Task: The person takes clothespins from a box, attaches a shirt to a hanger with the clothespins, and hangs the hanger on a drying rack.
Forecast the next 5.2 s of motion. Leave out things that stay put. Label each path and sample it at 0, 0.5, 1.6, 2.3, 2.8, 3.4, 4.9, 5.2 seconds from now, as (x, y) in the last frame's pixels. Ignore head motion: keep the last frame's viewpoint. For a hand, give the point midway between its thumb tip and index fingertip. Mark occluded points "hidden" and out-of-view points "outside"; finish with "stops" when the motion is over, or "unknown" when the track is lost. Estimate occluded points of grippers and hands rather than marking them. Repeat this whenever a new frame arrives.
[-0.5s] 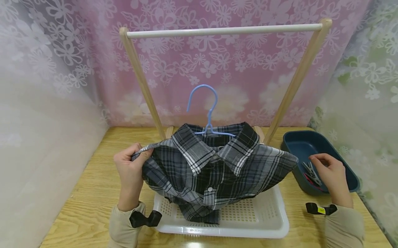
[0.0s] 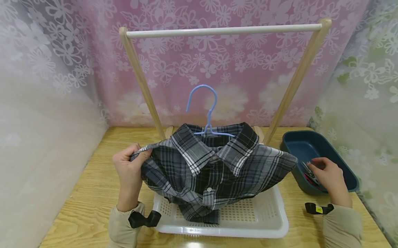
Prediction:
gray clothespin: (308, 169) (308, 167) (307, 162) (307, 160) (309, 158) (311, 153) (317, 163) (312, 164)
right hand: (313, 162) (310, 162) (308, 161) (309, 161) (312, 156) (314, 148) (322, 154) (318, 154)

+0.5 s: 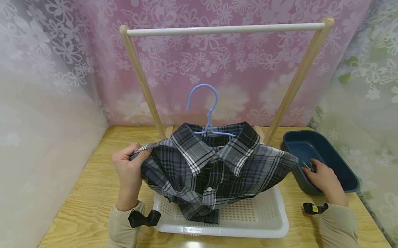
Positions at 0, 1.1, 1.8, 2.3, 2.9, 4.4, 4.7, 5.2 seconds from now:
gray clothespin: (308, 167) (308, 163) (308, 160) (309, 158) (311, 153) (318, 164) (313, 164) (308, 163)
right hand: (310, 162) (309, 161) (310, 162) (313, 156) (314, 148) (323, 154) (319, 154) (315, 152)

